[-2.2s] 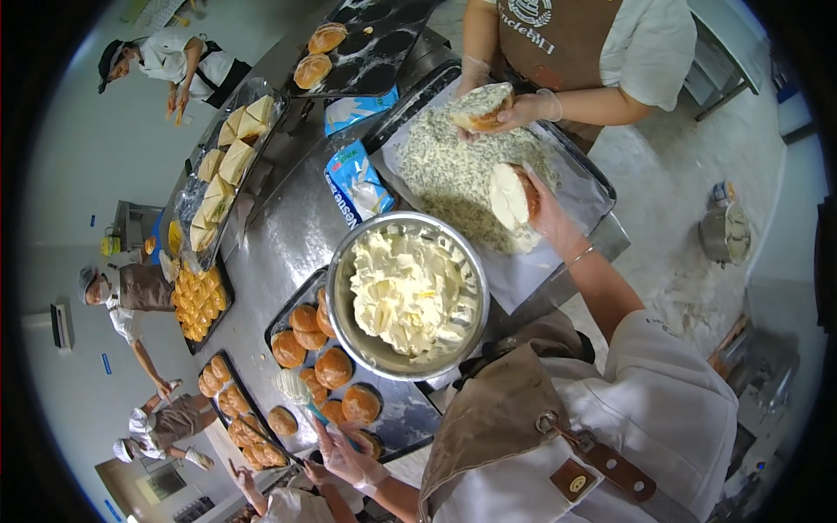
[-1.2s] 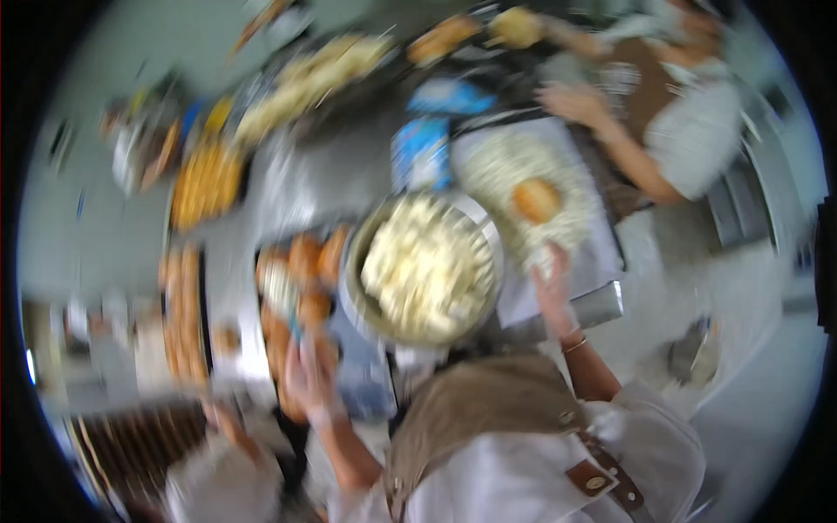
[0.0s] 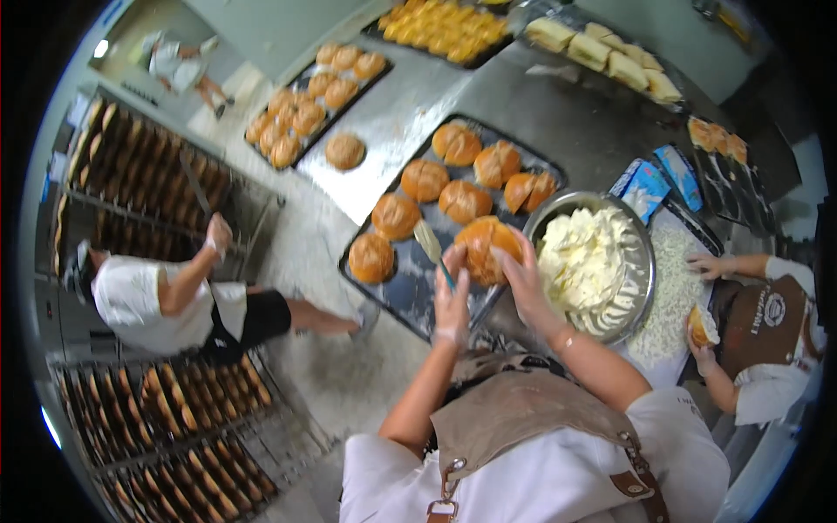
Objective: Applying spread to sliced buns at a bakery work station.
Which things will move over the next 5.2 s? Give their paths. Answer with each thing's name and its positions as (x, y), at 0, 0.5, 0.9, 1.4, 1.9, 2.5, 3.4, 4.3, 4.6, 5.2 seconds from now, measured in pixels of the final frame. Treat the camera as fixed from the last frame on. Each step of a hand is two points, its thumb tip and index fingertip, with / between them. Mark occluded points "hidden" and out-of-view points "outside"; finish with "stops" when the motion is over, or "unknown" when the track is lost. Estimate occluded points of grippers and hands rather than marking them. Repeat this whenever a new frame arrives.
blue-handled spatula: (437, 256) (609, 274) (600, 262) (613, 280) (644, 265) (681, 301) (677, 365) (663, 360) (669, 344) (675, 341)
sliced golden bun: (487, 250) (619, 307) (651, 326) (658, 330) (664, 321) (681, 298) (657, 331) (667, 332) stops
left hand: (465, 268)/(459, 249) (612, 301)/(610, 290) (596, 286)/(592, 278) (599, 295)/(599, 291) (635, 280)/(634, 272) (641, 290)/(669, 291) (632, 368)/(663, 359) (607, 372)/(642, 357) (618, 358)/(647, 341) (630, 353)/(657, 335)
right hand: (505, 251)/(511, 229) (671, 311)/(645, 283) (687, 345)/(681, 322) (697, 340)/(684, 317) (705, 333)/(696, 307) (728, 318)/(727, 289) (664, 337)/(679, 317) (673, 350)/(681, 326) (697, 343)/(680, 317) (694, 341)/(681, 317)

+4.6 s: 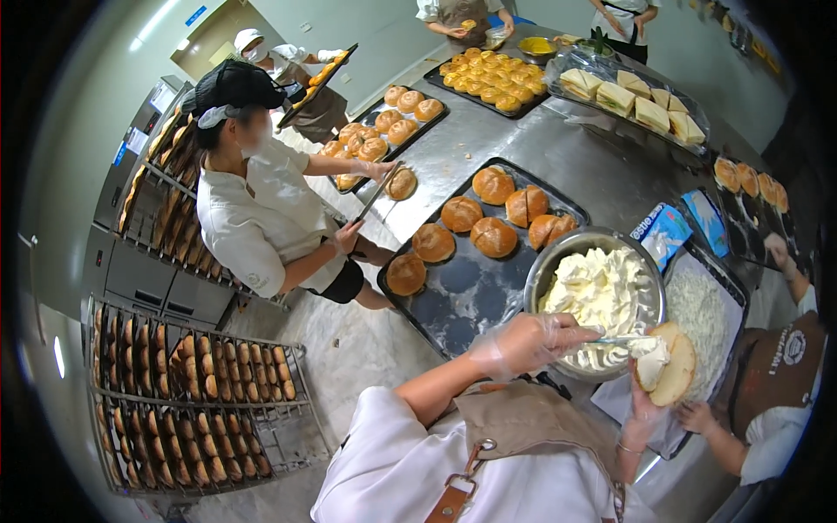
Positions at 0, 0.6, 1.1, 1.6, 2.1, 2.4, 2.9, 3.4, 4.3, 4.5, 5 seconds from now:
blue-handled spatula: (623, 343) (629, 340) (627, 342) (627, 337) (627, 334) (610, 292) (641, 312) (655, 311) (666, 327) (673, 286) (652, 254)
sliced golden bun: (664, 363) (662, 371) (661, 368) (660, 366) (662, 370) (644, 347) (626, 345) (633, 337) (639, 322) (631, 330) (649, 334)
left hand: (570, 349)/(597, 334) (580, 345)/(607, 329) (579, 349)/(606, 330) (577, 343)/(604, 327) (582, 343)/(608, 324) (579, 301)/(601, 284) (604, 307)/(629, 298) (615, 302)/(644, 298) (629, 315)/(654, 310) (640, 289)/(658, 279) (630, 264)/(637, 252)

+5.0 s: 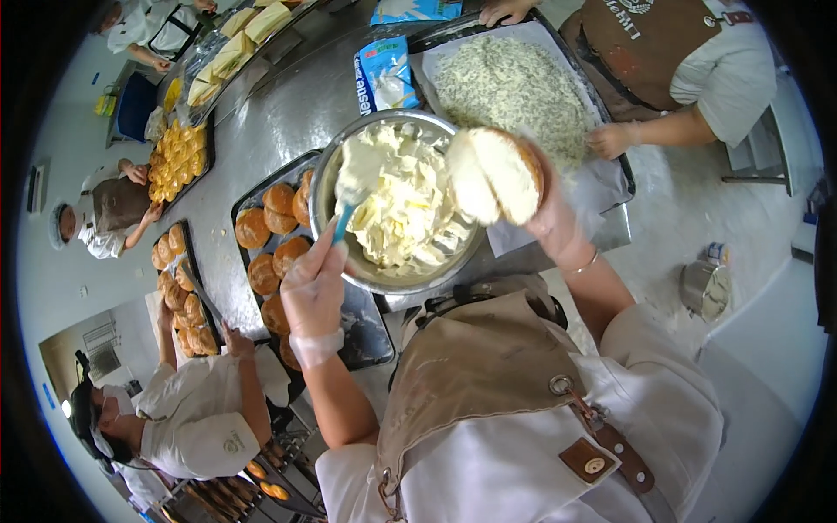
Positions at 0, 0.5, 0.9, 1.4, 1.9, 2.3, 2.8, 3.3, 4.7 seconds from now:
blue-handled spatula: (351, 199) (242, 333) (283, 353) (298, 316) (254, 363) (289, 307) (366, 258) (372, 276) hidden
sliced golden bun: (496, 175) (546, 119) (552, 122) (552, 122) (552, 122) (552, 122) (552, 122) (552, 122) hidden
sliced golden bun: (292, 255) (292, 255) (292, 255) (305, 286) (305, 296) (374, 276) (429, 211) (427, 180) (557, 173)
left hand: (340, 249)/(334, 223) (266, 354)/(259, 343) (309, 345)/(303, 336) (304, 297)/(302, 304) (272, 355)/(259, 335) (332, 331)/(321, 296) (376, 316)/(349, 281) (371, 328)/(383, 302) (446, 232)/(448, 225)
right hand: (522, 198)/(498, 132) (496, 120)/(501, 93) (290, 299)/(280, 280) (289, 300)/(273, 275) (278, 283)/(270, 273) (372, 260)/(339, 266) (468, 188)/(409, 184) (467, 159)/(405, 151) (593, 167)/(549, 145)

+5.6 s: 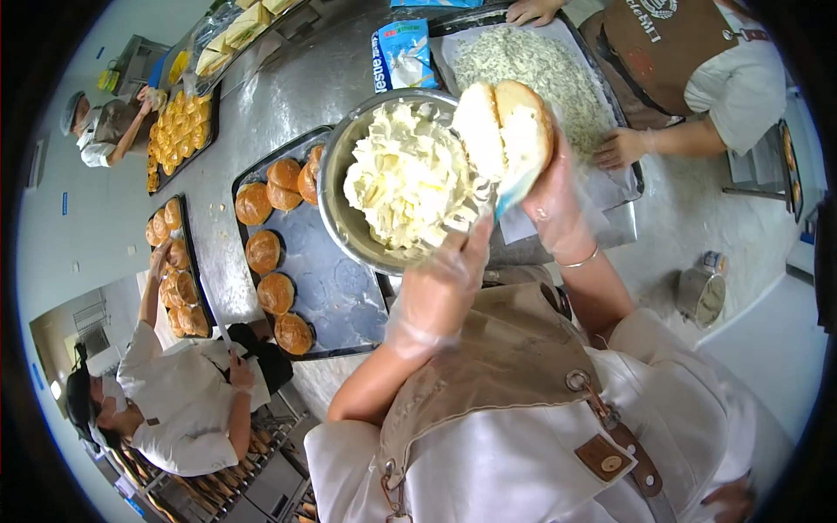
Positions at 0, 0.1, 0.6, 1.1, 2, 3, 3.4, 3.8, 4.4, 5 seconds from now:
blue-handled spatula: (513, 191) (494, 223) (482, 193) (473, 171) (455, 127) (473, 219) (443, 219) (444, 227) (401, 246) (405, 281)
sliced golden bun: (504, 135) (513, 130) (568, 145) (569, 141) (523, 168) (564, 134) (606, 81) (579, 72) (579, 109) (579, 109)
left hand: (470, 252)/(484, 214) (459, 274)/(469, 231) (458, 238)/(459, 229) (459, 204)/(466, 183) (434, 195)/(441, 150) (454, 249)/(458, 236) (438, 244)/(441, 230) (442, 245)/(443, 231) (412, 276)/(407, 278) (305, 325)/(271, 330)
right hand: (559, 129)/(519, 99) (569, 120)/(531, 92) (612, 141)/(579, 115) (610, 138)/(577, 114) (517, 196)/(529, 130) (596, 126)/(567, 101) (598, 77)/(618, 70) (554, 84)/(573, 65) (436, 242)/(426, 208) (447, 273)/(445, 243)

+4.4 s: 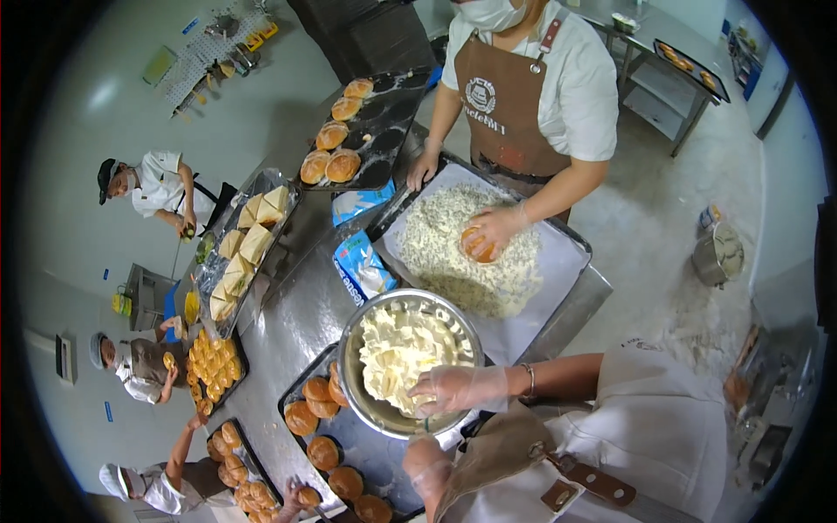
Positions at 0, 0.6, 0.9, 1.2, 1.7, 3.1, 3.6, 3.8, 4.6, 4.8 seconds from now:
blue-handled spatula: (425, 418) (440, 441) (440, 441) (440, 441) (440, 441) hidden hidden hidden (435, 406) (433, 403)
sliced golden bun: (373, 510) (373, 510) (373, 510) (373, 510) (385, 518) (435, 374) (483, 356) (488, 355) (502, 343) (501, 340)
left hand: (436, 436)/(434, 440) (377, 498)/(351, 508) (374, 498)/(350, 507) (393, 514)/outside (377, 518)/(362, 519) (413, 409)/(389, 390) (416, 419)/(399, 421) (427, 429)/(421, 433) (414, 425)/(416, 427) (422, 424)/(423, 421)
right hand: (422, 414)/(412, 395) (444, 427)/(437, 409) (463, 415)/(451, 403) (471, 409)/(459, 400) (465, 416)/(452, 408) (443, 409)/(422, 352) (485, 392)/(477, 327) (497, 376)/(483, 333) (511, 327)/(483, 331) (511, 325)/(483, 330)

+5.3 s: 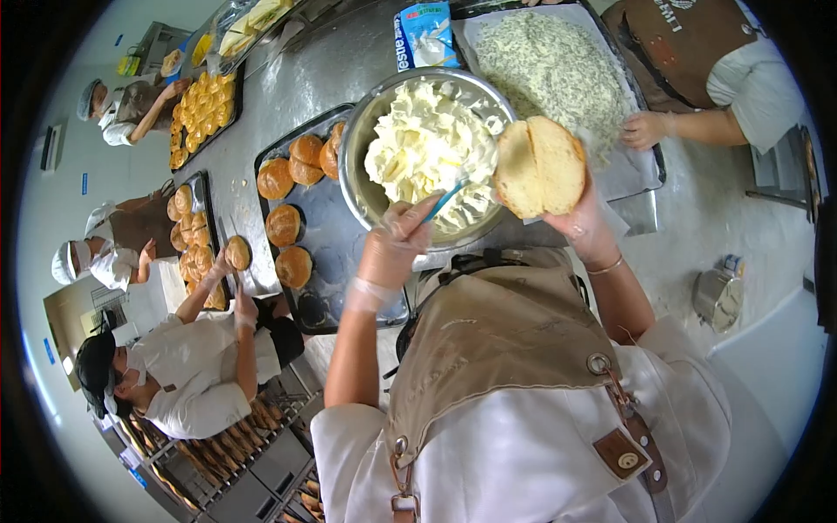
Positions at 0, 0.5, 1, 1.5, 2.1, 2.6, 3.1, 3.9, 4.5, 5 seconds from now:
blue-handled spatula: (451, 194) (454, 233) (434, 165) (481, 162) (511, 230) (442, 136) (413, 211) (449, 251) (419, 279) (419, 279)
sliced golden bun: (539, 167) (522, 137) (524, 170) (499, 147) (519, 112) (500, 170) (586, 124) (590, 108) stops
left hand: (427, 230)/(435, 198) (416, 277)/(430, 244) (391, 215)/(404, 186) (432, 240)/(447, 195) (466, 278)/(489, 259) (391, 175)/(394, 155) (391, 247)/(398, 245) (436, 281)/(439, 278) (389, 283)/(387, 284) (307, 289)/(269, 291)
right hand: (587, 163)/(540, 134) (567, 119)/(518, 98) (553, 160)/(517, 131) (546, 118)/(500, 102) (587, 114)/(550, 71) (537, 149)/(497, 116) (620, 108)/(599, 92) (552, 179)/(564, 149) (555, 195)/(565, 166) (558, 201)/(570, 172)

